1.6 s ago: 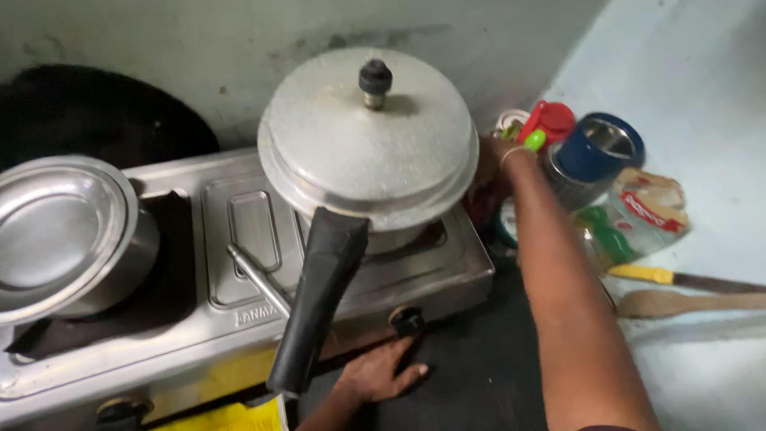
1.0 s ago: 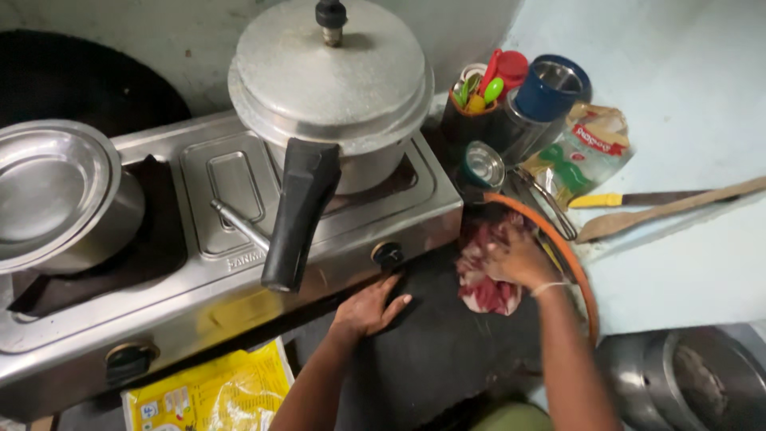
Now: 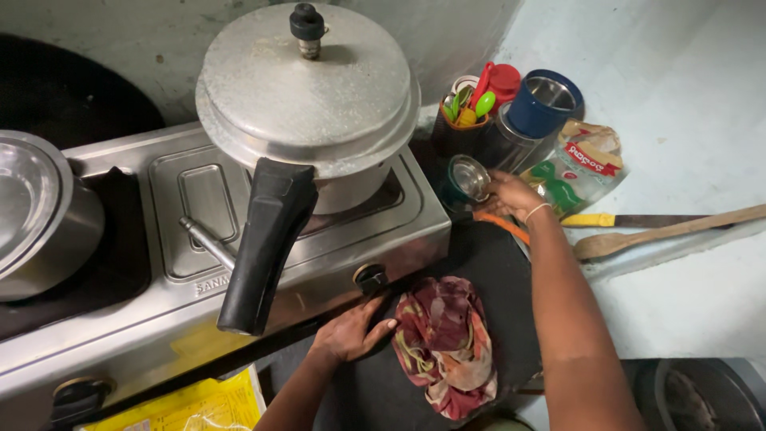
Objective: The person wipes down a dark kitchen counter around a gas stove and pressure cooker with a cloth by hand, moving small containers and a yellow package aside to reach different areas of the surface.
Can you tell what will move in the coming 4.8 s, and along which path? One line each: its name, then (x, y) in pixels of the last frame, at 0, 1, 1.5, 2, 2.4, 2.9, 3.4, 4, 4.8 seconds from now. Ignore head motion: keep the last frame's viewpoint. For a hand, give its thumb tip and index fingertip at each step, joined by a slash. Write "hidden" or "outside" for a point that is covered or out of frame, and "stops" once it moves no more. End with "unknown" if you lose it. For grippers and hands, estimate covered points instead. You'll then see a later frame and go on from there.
maroon patterned cloth: (445, 345) (445, 345) (442, 337) (462, 194) (475, 273) (465, 232) (481, 266) (506, 317) (490, 324)
small steel and teal container: (466, 182) (424, 143) stops
right hand: (485, 187)/(479, 176) (461, 148)/(467, 143) (452, 337)/(440, 322) (465, 186)/(469, 163) (458, 253)/(459, 250) (453, 237)/(457, 236) (475, 236)/(491, 221) (502, 295)/(511, 275) (474, 312)/(490, 302)

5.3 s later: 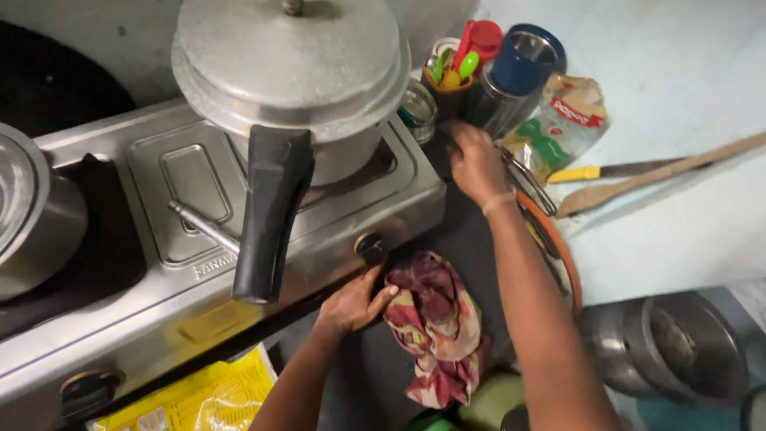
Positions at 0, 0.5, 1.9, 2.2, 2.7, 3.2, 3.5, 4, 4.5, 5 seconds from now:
maroon patterned cloth: (434, 329) (434, 329) (434, 329) (424, 340) (473, 231) (470, 223) (456, 320) (459, 223) (440, 278) (438, 395)
left hand: (395, 290)/(380, 256) (395, 289)/(381, 259) (394, 287)/(379, 259) (395, 285)/(382, 258) (394, 284)/(379, 255) (393, 280)/(379, 254) (395, 282)/(382, 252) (397, 281)/(383, 252) (394, 287)/(382, 247) (375, 308)/(363, 275)
right hand: (452, 149)/(446, 131) (439, 95)/(439, 94) (431, 210)/(438, 206) (439, 341)/(429, 316) (461, 207)/(485, 184) (460, 210)/(469, 188) (473, 302)/(458, 297) (446, 201)/(454, 180) (415, 281)/(424, 263) (453, 409)/(446, 396)

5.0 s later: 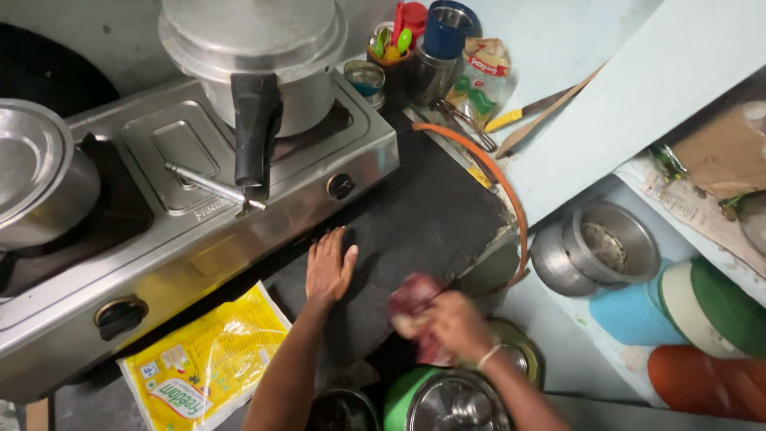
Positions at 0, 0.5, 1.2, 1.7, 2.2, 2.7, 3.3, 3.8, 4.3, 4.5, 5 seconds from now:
maroon patterned cloth: (421, 314) (433, 242) (498, 304) (476, 314) (471, 302) (482, 295) (490, 308) (468, 293) (459, 228) (489, 224) (477, 230)
right hand: (435, 320)/(427, 313) (425, 262)/(427, 242) (514, 264)/(507, 263) (495, 275)/(495, 277) (488, 271)/(491, 275) (495, 272)/(498, 270) (501, 269)/(504, 271) (473, 302)/(469, 293) (451, 253)/(456, 231) (469, 231)/(482, 210) (459, 245)/(473, 224)

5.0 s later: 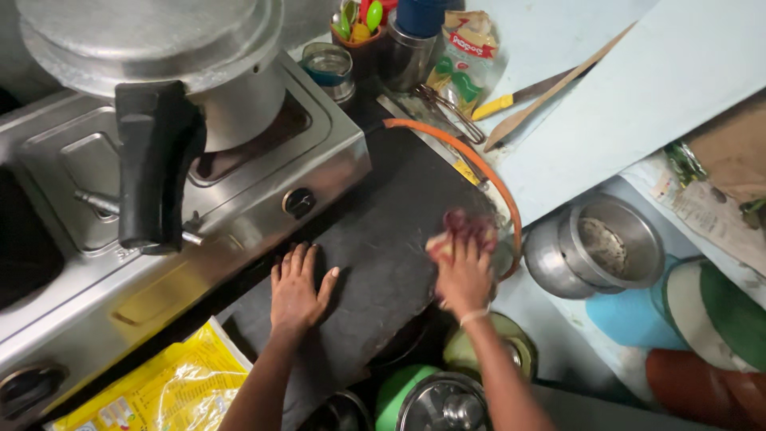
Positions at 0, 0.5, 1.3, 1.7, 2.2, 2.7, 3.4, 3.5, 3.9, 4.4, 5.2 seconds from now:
maroon patterned cloth: (463, 242) (415, 221) (427, 223) (388, 283) stops
large knife with dark wooden handle: hidden hidden hidden (451, 156) (462, 139) (491, 100) (517, 93) (514, 92) (512, 57) stops
long blade with yellow label: (444, 150) (444, 150) (444, 150) (444, 150) (444, 150) (444, 150) (444, 150) (444, 150) (444, 150) (446, 153) (479, 92)
right hand: (443, 260)/(459, 236) (390, 250)/(400, 228) (375, 223)/(381, 201) (421, 182)/(407, 177) (474, 161)/(485, 154) (510, 98)/(518, 89) (552, 72)/(555, 70) (551, 80)/(557, 73) (495, 112)/(493, 112) (466, 181)/(484, 170) (517, 81)/(499, 76)

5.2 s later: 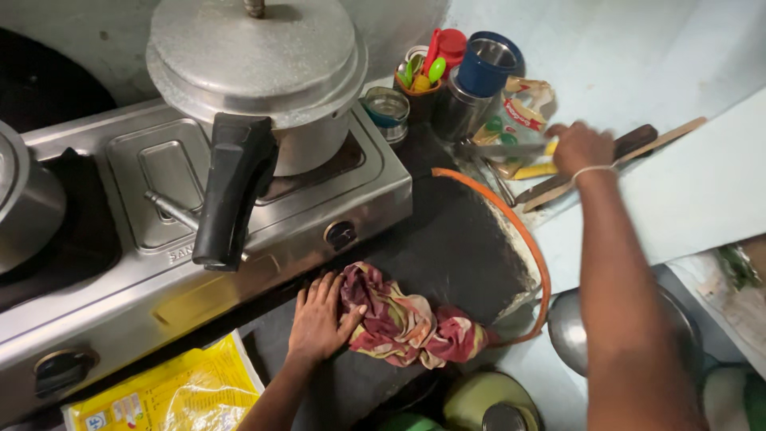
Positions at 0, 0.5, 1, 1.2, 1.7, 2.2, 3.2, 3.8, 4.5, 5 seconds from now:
long blade with yellow label: (527, 150) (597, 150) (592, 169) (591, 171) (609, 151) stops
steel tongs: (492, 177) (492, 177) (492, 177) (492, 177) (487, 160) (491, 147) (531, 187) stops
green and red printed food packet: (517, 122) (517, 122) (517, 122) (517, 122) (517, 122) (517, 122) (517, 122) (533, 120) (554, 57) (542, 1)
right hand: (565, 144)/(547, 137) (613, 119)/(615, 124) (603, 146)/(610, 141) (595, 147)/(601, 144) (498, 187)/(501, 169) (512, 164)/(512, 150) (525, 154)/(532, 140) (549, 129)/(559, 116) (586, 63)/(590, 44) outside

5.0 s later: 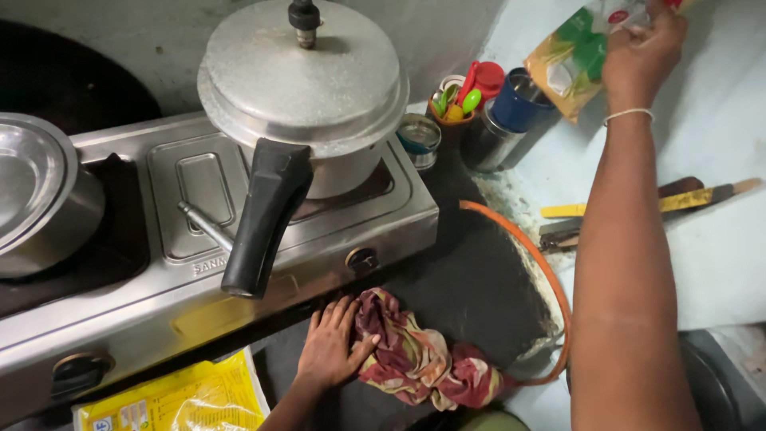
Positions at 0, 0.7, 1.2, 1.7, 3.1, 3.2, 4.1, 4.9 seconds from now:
maroon patterned cloth: (423, 356) (423, 356) (423, 356) (423, 356) (553, 198) (537, 186) (547, 198) (484, 326)
right hand: (623, 40)/outside (569, 72)/(606, 30) (584, 67)/(618, 24) (579, 74)/(624, 24) (549, 162)/(558, 151) (532, 169)/(535, 153) (548, 177)/(542, 165) (485, 291)/(478, 287)

